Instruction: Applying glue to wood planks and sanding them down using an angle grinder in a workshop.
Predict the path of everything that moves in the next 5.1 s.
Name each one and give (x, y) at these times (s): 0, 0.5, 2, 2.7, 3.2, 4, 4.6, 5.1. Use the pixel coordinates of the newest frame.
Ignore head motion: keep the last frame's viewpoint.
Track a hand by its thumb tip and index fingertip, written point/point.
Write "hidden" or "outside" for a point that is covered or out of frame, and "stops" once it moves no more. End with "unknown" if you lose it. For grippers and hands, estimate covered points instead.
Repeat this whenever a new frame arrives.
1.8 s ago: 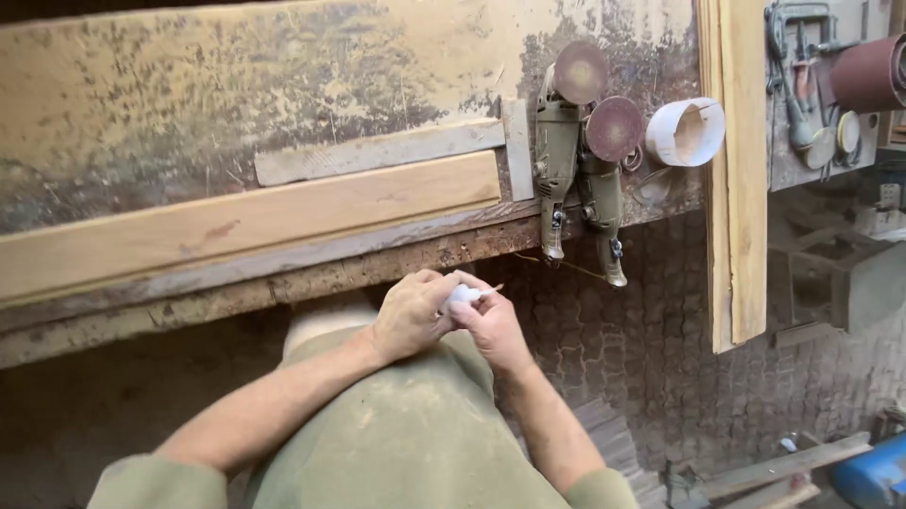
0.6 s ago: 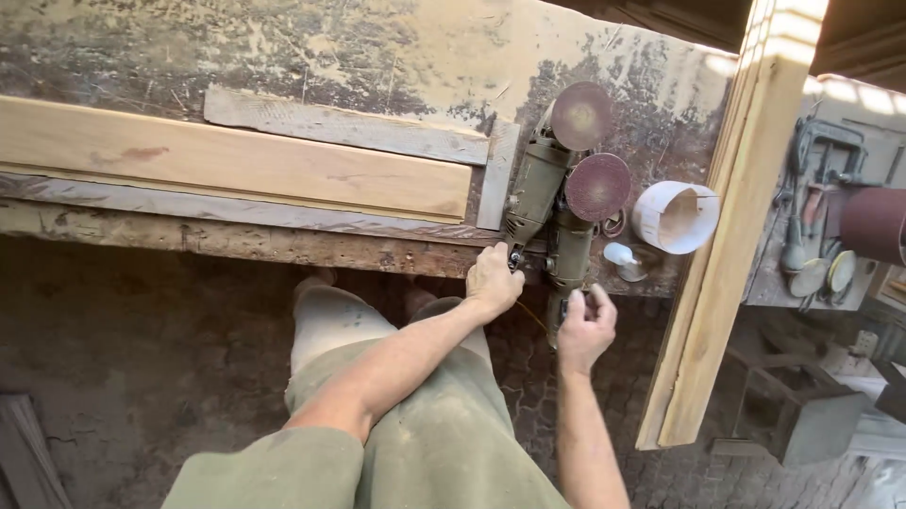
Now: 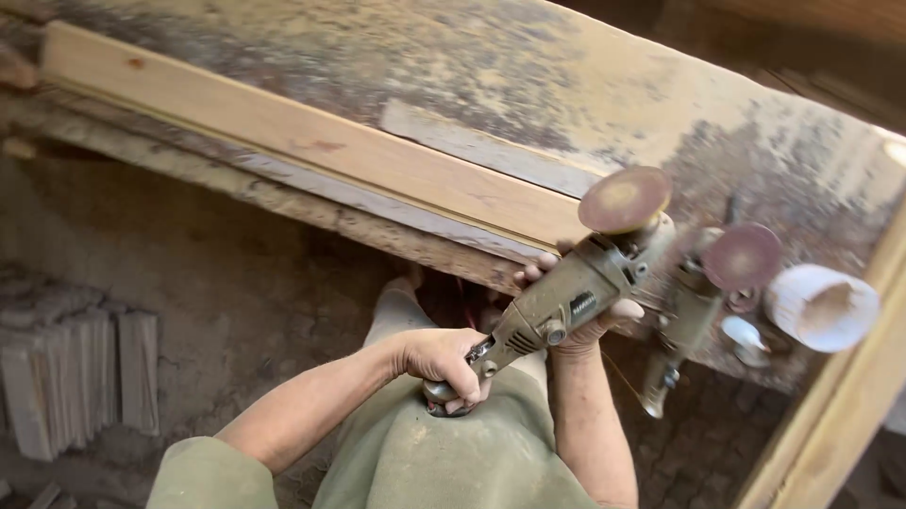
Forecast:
angle grinder with red cord: (566, 294) (374, 270) (133, 138) (396, 216) (542, 277) (362, 220) (199, 186) (176, 161)
left hand: (475, 398)/(471, 393) (373, 323)/(374, 303) (171, 189)/(207, 202) (384, 254)/(394, 256) (507, 283)/(494, 288) (381, 258)/(383, 260) (246, 225)/(257, 230) (197, 192)/(228, 203)
right hand: (624, 307)/(561, 236) (409, 262)/(444, 229) (166, 168)/(208, 173) (381, 220)/(400, 219) (514, 269)/(519, 262) (386, 227)/(383, 234) (237, 199)/(264, 192) (197, 179)/(229, 178)

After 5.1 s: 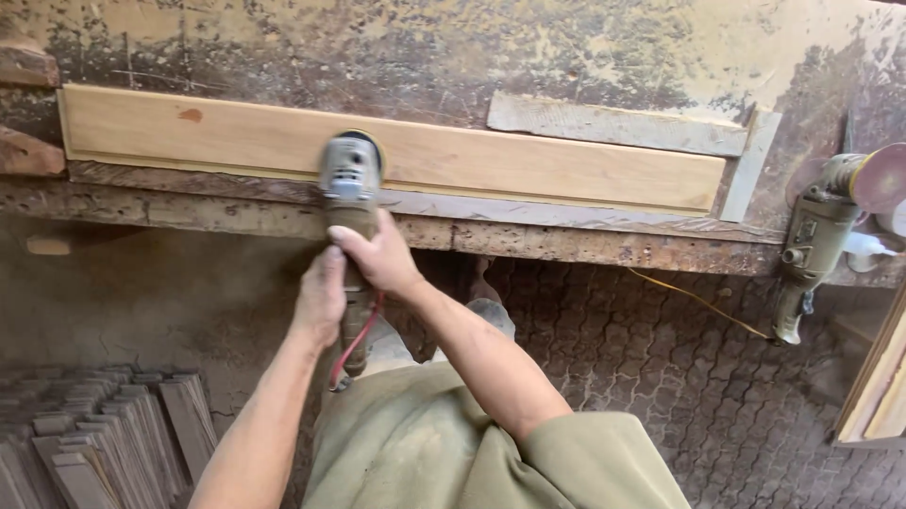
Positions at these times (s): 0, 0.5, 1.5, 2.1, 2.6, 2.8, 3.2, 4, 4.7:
angle grinder with red cord: (350, 223) (662, 229) (548, 218) (550, 205) (140, 186) (85, 181) (126, 190) (437, 217) (146, 225)
left hand: (339, 247)/(352, 247) (662, 256)/(635, 254) (535, 240)/(530, 244) (543, 221)/(517, 230) (107, 213)/(149, 224) (49, 209)/(104, 222) (91, 211)/(134, 228) (396, 232)/(397, 244) (105, 248)/(147, 264)
right hand: (330, 232)/(349, 220) (663, 223)/(646, 221) (535, 217)/(532, 208) (546, 204)/(535, 220) (114, 196)/(136, 172) (52, 193)/(102, 175) (99, 199)/(119, 173) (445, 215)/(431, 222) (127, 240)/(151, 229)

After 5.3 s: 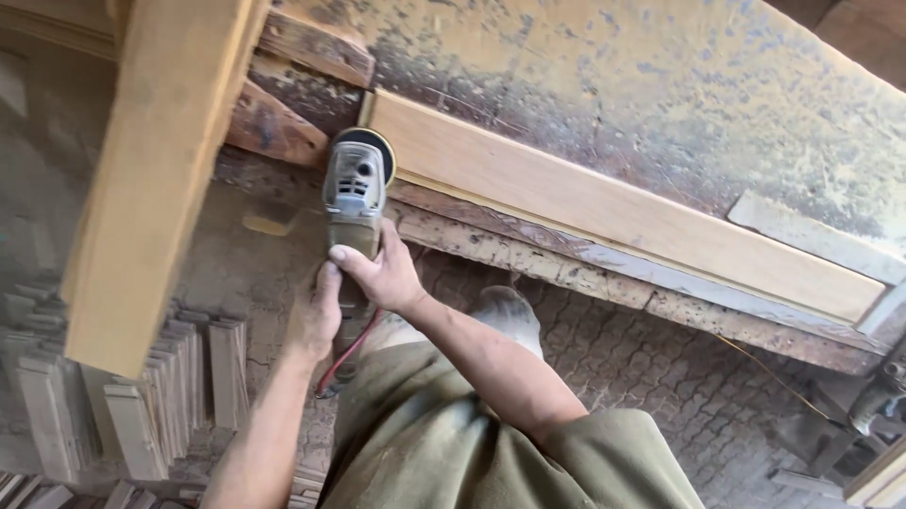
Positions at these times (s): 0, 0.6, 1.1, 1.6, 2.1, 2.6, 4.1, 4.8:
angle grinder with red cord: (353, 233) (686, 318) (633, 299) (621, 296) (373, 236) (460, 244) (720, 294) (710, 314)
left hand: (335, 269)/(347, 260) (682, 342)/(639, 324) (627, 324)/(599, 312) (615, 316)/(580, 312) (375, 261)/(391, 256) (454, 266)/(439, 274) (718, 323)/(682, 312) (710, 335)/(676, 329)
right hand: (324, 249)/(351, 223) (678, 317)/(658, 319) (620, 299)/(618, 284) (609, 301)/(605, 291) (362, 251)/(379, 227) (438, 247)/(445, 231) (708, 287)/(695, 290) (702, 318)/(697, 300)

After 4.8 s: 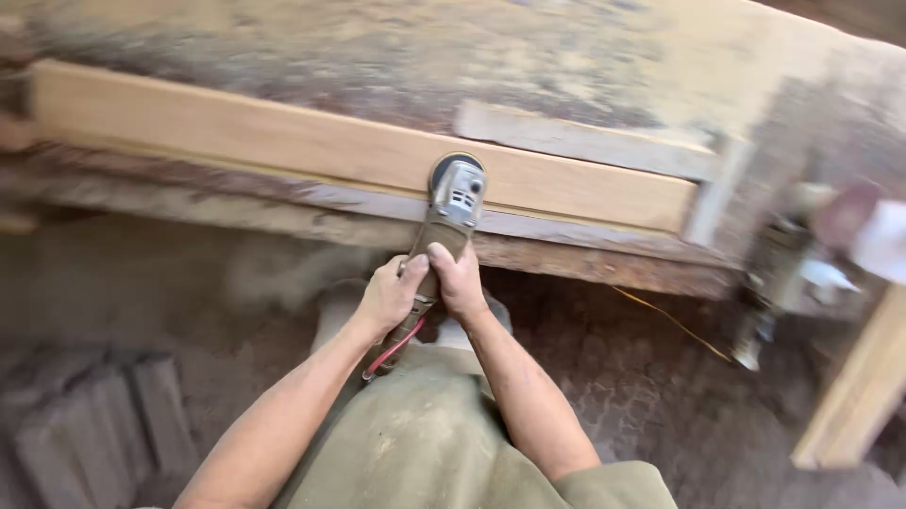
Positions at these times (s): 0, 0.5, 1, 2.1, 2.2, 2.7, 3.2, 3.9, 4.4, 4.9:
angle grinder with red cord: (443, 240) (607, 262) (269, 228) (581, 289) (617, 314) (647, 322) (697, 227) (699, 197) (736, 188) (732, 208)
pale grooved wooden plank: (375, 153) (375, 153) (375, 153) (375, 153) (375, 153) (375, 153) (375, 153) (375, 153) (402, 162) (346, 160)
left hand: (428, 260)/(422, 266) (606, 275)/(572, 276) (246, 251)/(267, 263) (568, 353)/(536, 310) (575, 388)/(555, 336) (593, 411)/(567, 359) (368, 444)/(352, 449) (430, 310)/(406, 299) (402, 206)/(384, 173) (377, 152)/(366, 122)
right hand: (429, 245)/(435, 230) (625, 250)/(607, 277) (264, 237)/(271, 223) (569, 292)/(573, 278) (591, 322)/(601, 298) (622, 329)/(634, 308) (701, 214)/(741, 213) (675, 218)/(725, 195) (700, 211)/(768, 186) (500, 265)/(521, 252)

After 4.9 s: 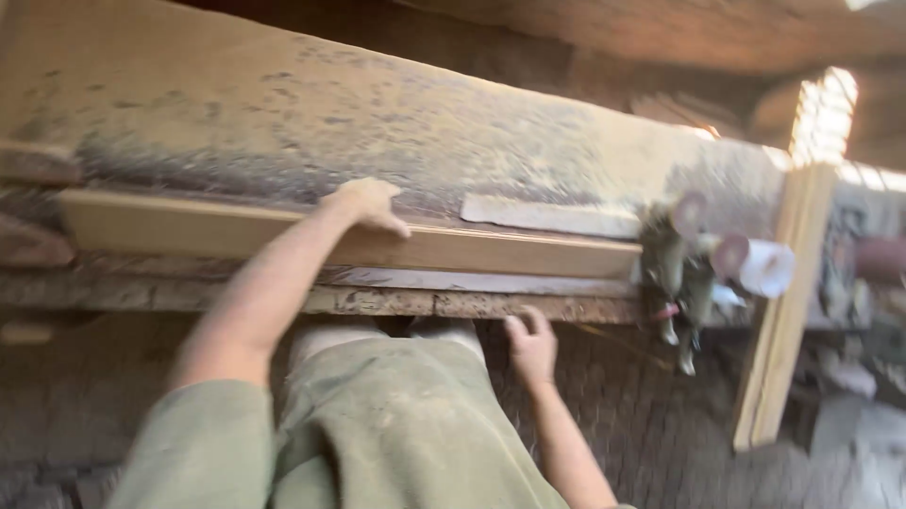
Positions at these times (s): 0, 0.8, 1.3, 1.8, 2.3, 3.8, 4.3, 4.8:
pale grooved wooden plank: (368, 240) (355, 311) (7, 284) outside hidden hidden hidden hidden
left hand: (404, 234)/(388, 209) (362, 356)/(336, 311) (72, 288)/(24, 265) outside (121, 215)/(77, 199) (458, 397)/(440, 409) (513, 429)/(498, 424) (704, 363)/(678, 356)
right hand: (508, 318)/(522, 305) (409, 278)/(402, 282) (363, 281)/(369, 269) (432, 406)/(426, 411) (398, 447)/(392, 443) (640, 325)/(630, 319) (686, 404)/(675, 386) (736, 300)/(761, 283)

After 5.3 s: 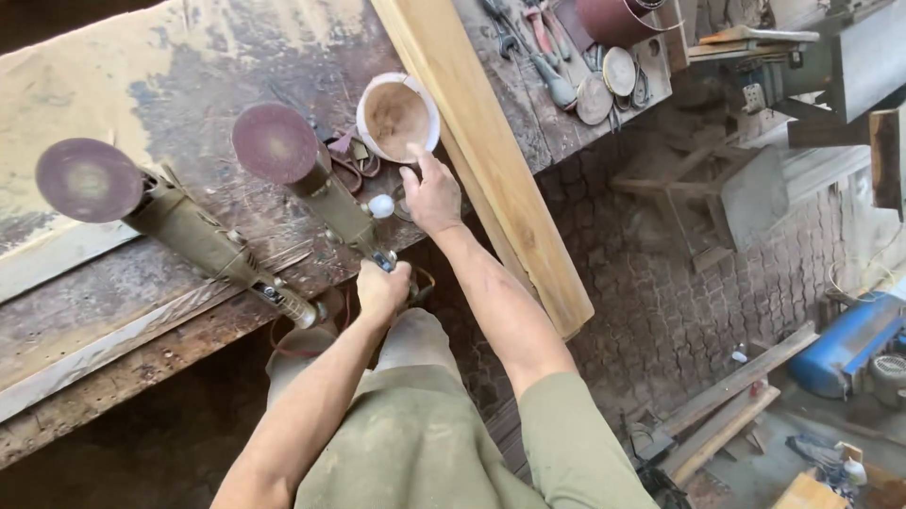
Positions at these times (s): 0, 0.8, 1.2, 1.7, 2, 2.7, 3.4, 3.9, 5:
golden wooden plank with knots: (474, 120) (480, 115) (526, 129) outside outside outside outside outside outside
left hand: (403, 267)/(387, 269) (390, 381)/(382, 400) (389, 392)/(380, 397) outside outside outside outside outside outside
right hand: (398, 172)/(410, 159) (532, 232)/(558, 220) (600, 254)/(623, 272) outside outside (156, 450)/(153, 418) (159, 457)/(182, 427) (71, 492)/(101, 458) (80, 467)/(110, 435)

